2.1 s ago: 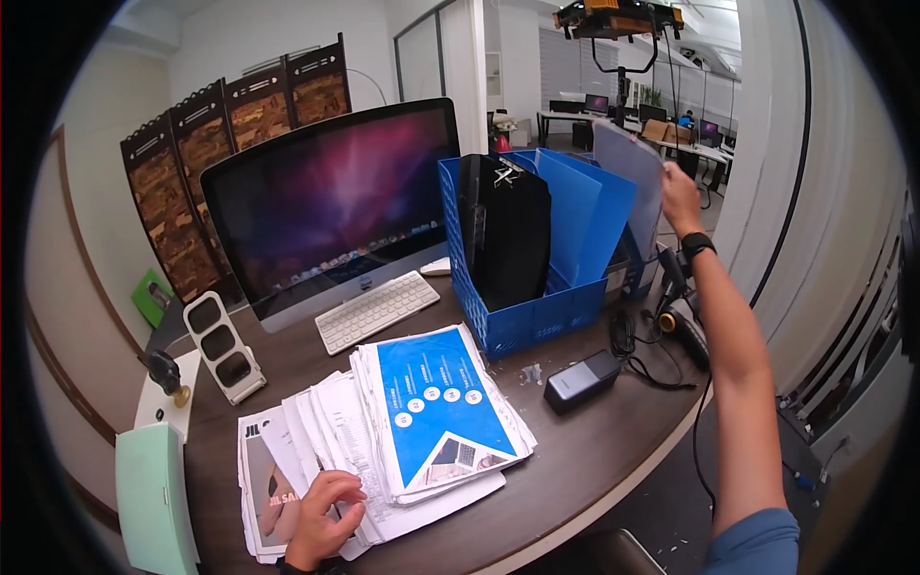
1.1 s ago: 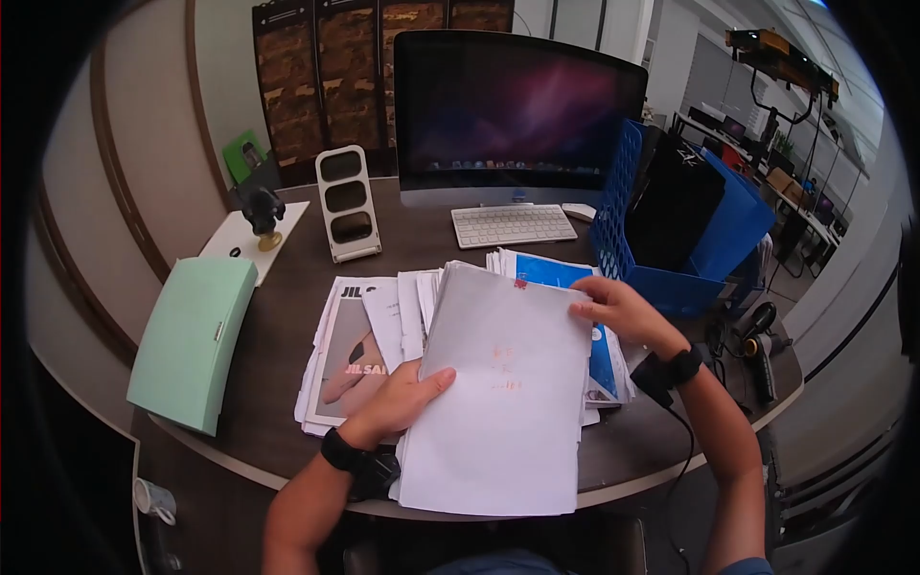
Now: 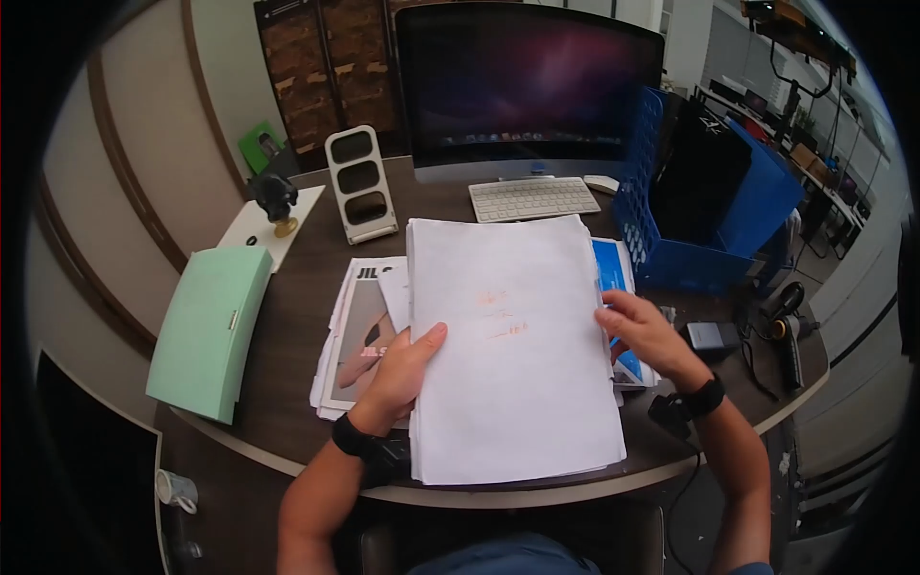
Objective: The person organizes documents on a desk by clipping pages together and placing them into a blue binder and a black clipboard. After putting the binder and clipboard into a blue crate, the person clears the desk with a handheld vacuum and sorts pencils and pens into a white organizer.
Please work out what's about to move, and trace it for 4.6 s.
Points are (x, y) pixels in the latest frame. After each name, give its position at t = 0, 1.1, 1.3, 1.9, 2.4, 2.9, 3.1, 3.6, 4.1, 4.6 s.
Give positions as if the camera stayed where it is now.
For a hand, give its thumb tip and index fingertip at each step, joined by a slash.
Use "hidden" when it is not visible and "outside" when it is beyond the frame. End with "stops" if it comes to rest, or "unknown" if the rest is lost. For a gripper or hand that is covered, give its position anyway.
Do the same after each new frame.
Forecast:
white paper stack with red marks: (510, 349) (463, 335) (453, 338) (446, 333) (448, 337) (485, 332) stops
white paper stack with certificate copies: hidden hidden hidden hidden hidden (799, 228) (799, 228) (791, 224) (837, 167) (692, 271)
left hand: (439, 322)/(454, 317) (347, 279)/(365, 291) (329, 277)/(339, 297) (306, 286)/(296, 300) (311, 285)/(299, 294) (469, 359)/(459, 360) (465, 359)/(456, 363) (461, 355)/(455, 361) (460, 353)/(455, 362) (435, 309)/(454, 318)
right hand: (603, 308)/(590, 308) (583, 306)/(579, 318) (585, 305)/(580, 314) (598, 295)/(594, 303) (595, 294)/(588, 298) (746, 247)/(738, 244) (793, 231)/(803, 226) (787, 216)/(792, 211) (879, 161)/(877, 159) (775, 159)/(766, 165)

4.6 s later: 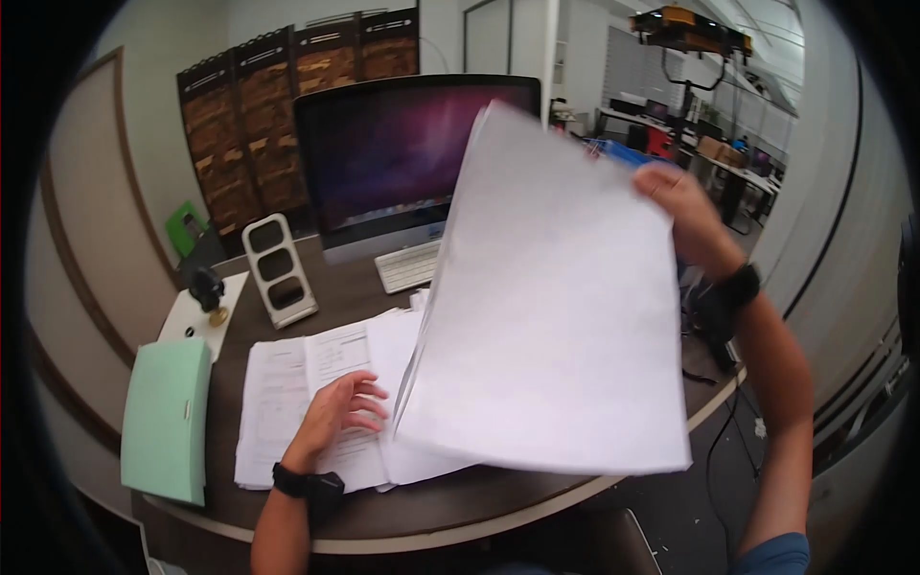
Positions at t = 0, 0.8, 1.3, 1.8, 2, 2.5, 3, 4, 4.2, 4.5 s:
white paper stack with certificate copies: (553, 309) (423, 427) (414, 407) (389, 386) (393, 383) (390, 390) (395, 384) (308, 375) stops
printed paper stack with handwritten note: hidden hidden hidden hidden hidden hidden hidden (685, 230) (686, 230) (726, 159)
small binder clip: hidden (475, 316) (558, 305) hidden hidden hidden hidden hidden hidden hidden
left hand: (353, 380)/(375, 384) (369, 402)/(386, 402) (344, 385)/(362, 379) (319, 364)/(348, 363) (315, 364)/(341, 364) (279, 371)/(295, 382) (269, 376)/(277, 391) (364, 406)/(357, 422) (362, 412)/(355, 427) (366, 406)/(363, 418)
right hand: (641, 177)/(633, 185) (479, 309)/(479, 319) (555, 301)/(556, 305) (453, 362)/(461, 376) (467, 353)/(473, 370) (485, 341)/(488, 349) (494, 334)/(498, 334) (687, 229)/(698, 224) (695, 217)/(695, 220) (777, 172)/(771, 177)

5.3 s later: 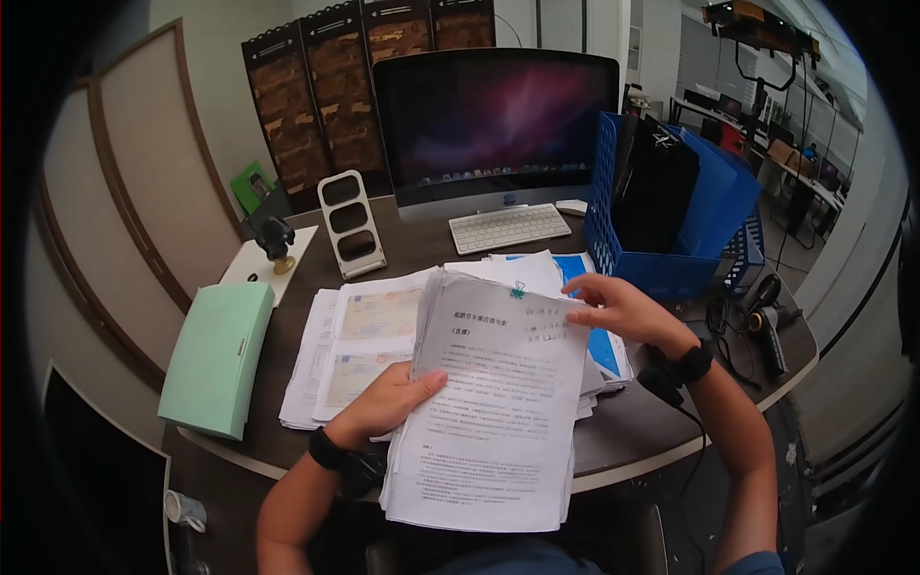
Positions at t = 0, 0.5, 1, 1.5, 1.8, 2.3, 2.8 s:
printed paper stack with handwritten note: (489, 400) (487, 395) (493, 357) (495, 356) (485, 334) (476, 334) (460, 339)
teal binder clip: (517, 292) (637, 277) hidden hidden hidden hidden hidden
left hand: (445, 374)/(460, 378) (442, 360)/(456, 367) (430, 321)/(449, 326) (416, 305)/(441, 313) (408, 277)/(433, 286) (370, 290)/(387, 304) (347, 297)/(362, 308)
right hand: (569, 306)/(563, 304) (634, 271)/(631, 280) (554, 331)/(550, 338) (554, 324)/(536, 334) (558, 321)/(550, 338) (587, 305)/(587, 316) (623, 296)/(622, 289)

